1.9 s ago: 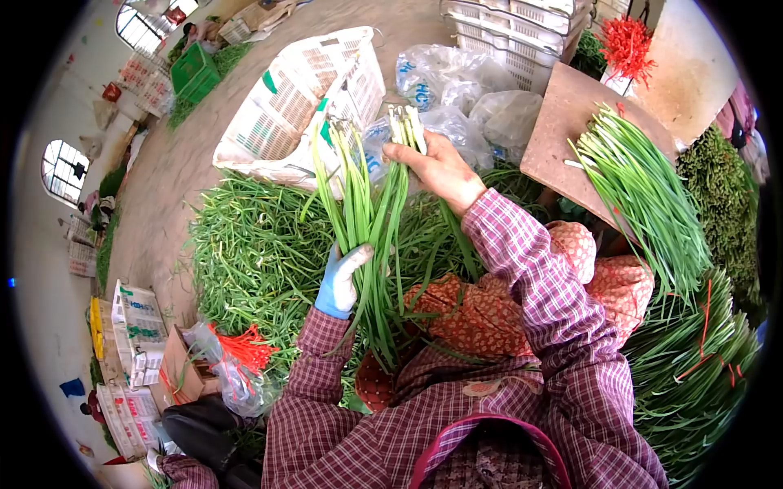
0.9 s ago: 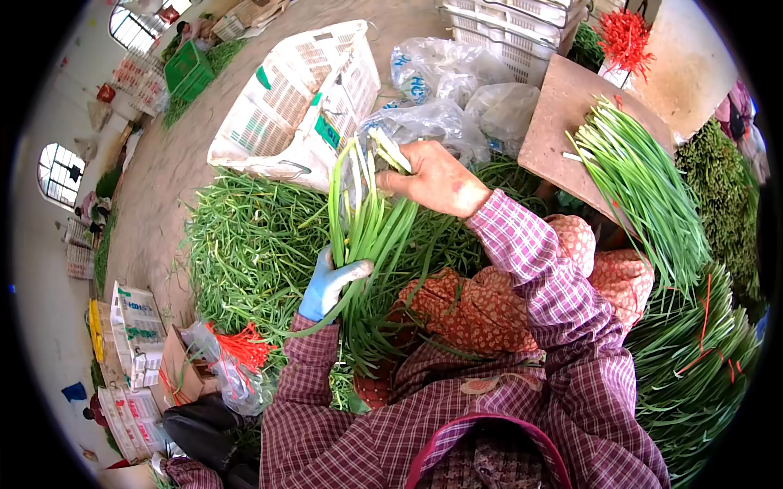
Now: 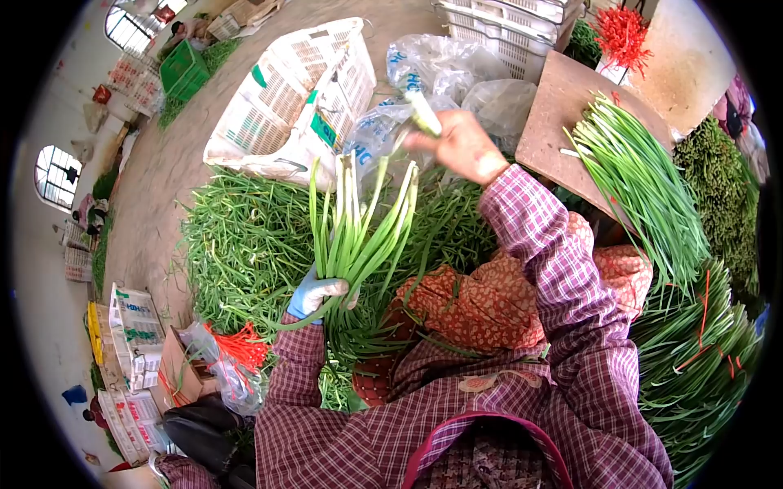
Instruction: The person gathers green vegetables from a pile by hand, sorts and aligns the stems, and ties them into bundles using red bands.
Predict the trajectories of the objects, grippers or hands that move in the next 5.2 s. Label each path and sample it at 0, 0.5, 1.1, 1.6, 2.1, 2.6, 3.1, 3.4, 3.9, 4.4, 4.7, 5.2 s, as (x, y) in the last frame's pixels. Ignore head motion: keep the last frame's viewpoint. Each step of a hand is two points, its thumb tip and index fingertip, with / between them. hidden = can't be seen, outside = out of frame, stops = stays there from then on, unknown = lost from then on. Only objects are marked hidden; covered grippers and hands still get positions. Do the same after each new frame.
handful of green garlic stalks: (352, 251) (373, 241) (376, 251) (419, 229) (381, 228) (441, 181) (406, 201) (430, 211) (413, 212) (468, 181) (416, 205) (424, 214)
left hand: (342, 284)/(356, 269) (372, 278)/(372, 261) (352, 256)/(363, 241) (311, 220)/(318, 209) (344, 209)/(345, 195) (269, 201)/(282, 193) (373, 175)/(372, 170) (337, 182)/(341, 181) (372, 187)/(371, 178) (316, 184)/(325, 181) (352, 184)/(362, 186) (354, 187)/(374, 184)
right hand: (403, 146)/(407, 133) (368, 179)/(364, 173) (384, 155)/(378, 161) (462, 99)/(451, 114) (339, 177)/(347, 173) (507, 60)/(489, 69) (384, 136)/(397, 145) (394, 173)/(403, 176) (364, 161)/(370, 162) (477, 84)/(474, 84) (359, 167)/(369, 160) (366, 163)/(379, 165)

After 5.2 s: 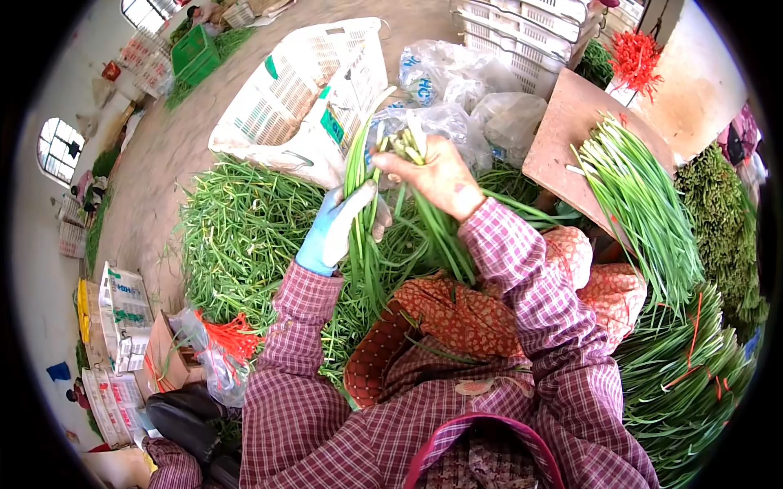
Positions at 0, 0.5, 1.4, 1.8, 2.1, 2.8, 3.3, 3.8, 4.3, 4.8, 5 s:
handful of green garlic stalks: (434, 218) (481, 173) (435, 195) (480, 150) (414, 227) (427, 249) (418, 245) (411, 249) (393, 199) (302, 150) (320, 150)
left hand: (369, 184)/(388, 184) (343, 185)/(360, 187) (399, 198)/(400, 203) (318, 196)/(306, 152) (420, 194)/(402, 131) (454, 227)/(456, 198) (440, 210)/(440, 196) (432, 209)/(434, 192) (367, 119)/(382, 110) (177, 88)/(190, 81) (271, 92)/(282, 70)
right hand: (382, 162)/(392, 166) (456, 115)/(457, 108) (405, 126)/(401, 122) (443, 86)/(454, 79) (378, 151)/(377, 147) (476, 91)/(477, 100) (416, 195)/(423, 140) (485, 75)/(480, 86) (383, 133)/(389, 37) (498, 180)/(509, 151) (477, 118)/(476, 87)

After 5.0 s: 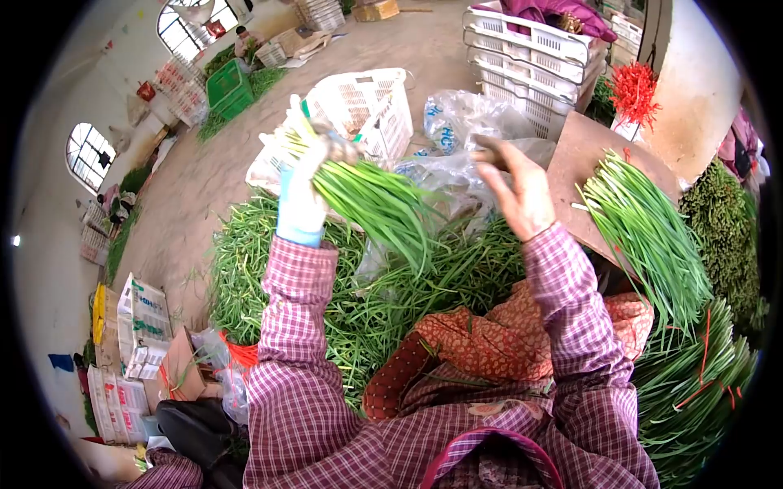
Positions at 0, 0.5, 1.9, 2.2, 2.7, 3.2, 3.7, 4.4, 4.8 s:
handful of green garlic stalks: (357, 189) (418, 226) (460, 227) (463, 196) (478, 232) (475, 257) (448, 237) (426, 234) (430, 235)
left hand: (321, 141)/(329, 124) (421, 190)/(406, 150) (554, 240)/(558, 229) (466, 154)/(463, 136) (415, 177)/(424, 152) (339, 130)/(357, 138) (204, 136)/(273, 89) (358, 166)/(359, 146) (290, 154)/(305, 154)
right hand: (481, 165)/(481, 139) (397, 164)/(390, 141) (458, 255)/(474, 198) (450, 235)/(464, 196) (471, 240)/(441, 225) (484, 262)/(448, 272) (447, 251)/(454, 229) (426, 250)/(434, 223) (433, 252)/(441, 226)

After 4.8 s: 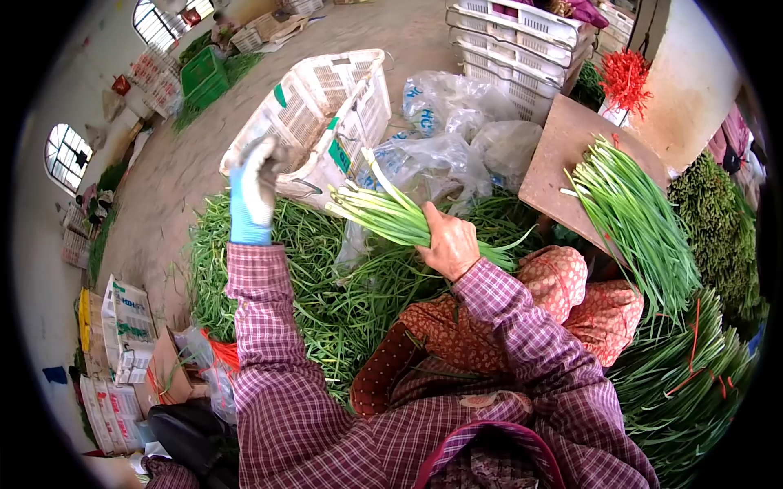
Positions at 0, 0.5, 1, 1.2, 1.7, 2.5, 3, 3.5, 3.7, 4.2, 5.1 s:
handful of green garlic stalks: (414, 224) (416, 226) (400, 228) (404, 220) (394, 226) (401, 216) (363, 214) (309, 193) (316, 196) (335, 205) (343, 204)
left hand: (261, 142)/(277, 140) (284, 144)/(295, 142) (356, 202)/(353, 179) (352, 202)/(351, 179) (308, 177)/(325, 175) (271, 213)/(303, 172) (274, 133)/(288, 128) (181, 131)/(188, 130) unknown
right hand: (417, 242)/(426, 214) (421, 245)/(430, 218) (405, 241)/(413, 216) (412, 238)/(424, 214) (403, 245)/(412, 218) (404, 237)/(414, 208) (388, 262)/(393, 197) (473, 210)/(478, 194) (462, 196)/(460, 180) (443, 176)/(429, 169) (428, 227)/(427, 224)

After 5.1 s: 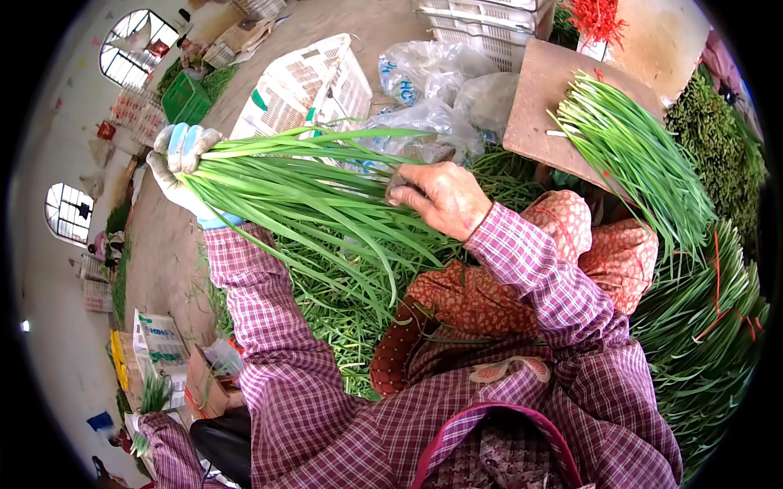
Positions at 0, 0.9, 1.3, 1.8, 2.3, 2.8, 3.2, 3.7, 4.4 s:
handful of green garlic stalks: (306, 189) (304, 194) (313, 188) (350, 141) (695, 112) (653, 125) (640, 116) hidden hidden
left hand: (147, 159)/(159, 156) (168, 145)/(181, 143) (207, 123)/(220, 122) (314, 73)/(308, 68) outside (595, 162)/(603, 145) (576, 116)/(577, 104) (584, 110)/(582, 105) (508, 69)/(503, 67)
right hand: (398, 194)/(399, 191) (381, 199)/(386, 190) (418, 174)/(428, 167) (365, 220)/(378, 70) (696, 110)/(701, 66) (643, 129)/(643, 95) (620, 124)/(625, 102) stops

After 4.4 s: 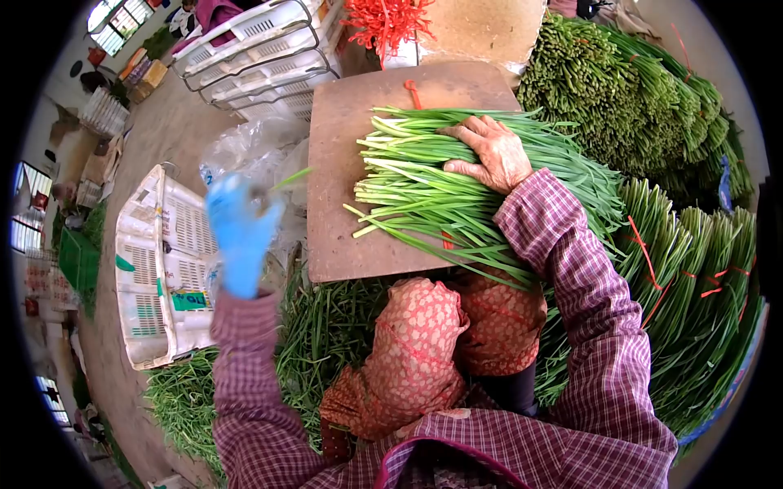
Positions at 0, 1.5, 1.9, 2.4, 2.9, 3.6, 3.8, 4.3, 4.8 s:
red tying band: (448, 240) (448, 240) (448, 240) (448, 240) (448, 240) (448, 240) (448, 240) (449, 220) (447, 226)
left hand: (270, 193)/(261, 198) (255, 182)/(249, 179) (309, 278)/(273, 228) (428, 224)/(430, 141) (437, 239)/(448, 148) (439, 224)/(442, 141) (438, 218)/(444, 138) (437, 210)/(442, 131) (436, 209)/(440, 132)
right hand: (445, 168)/(445, 130) (439, 170)/(448, 132) (440, 173)/(445, 136) (441, 182)/(444, 141) (429, 117)/(440, 113) (469, 135)/(467, 115) (473, 244)/(479, 237) (450, 238)/(467, 235) (446, 249)/(467, 249)

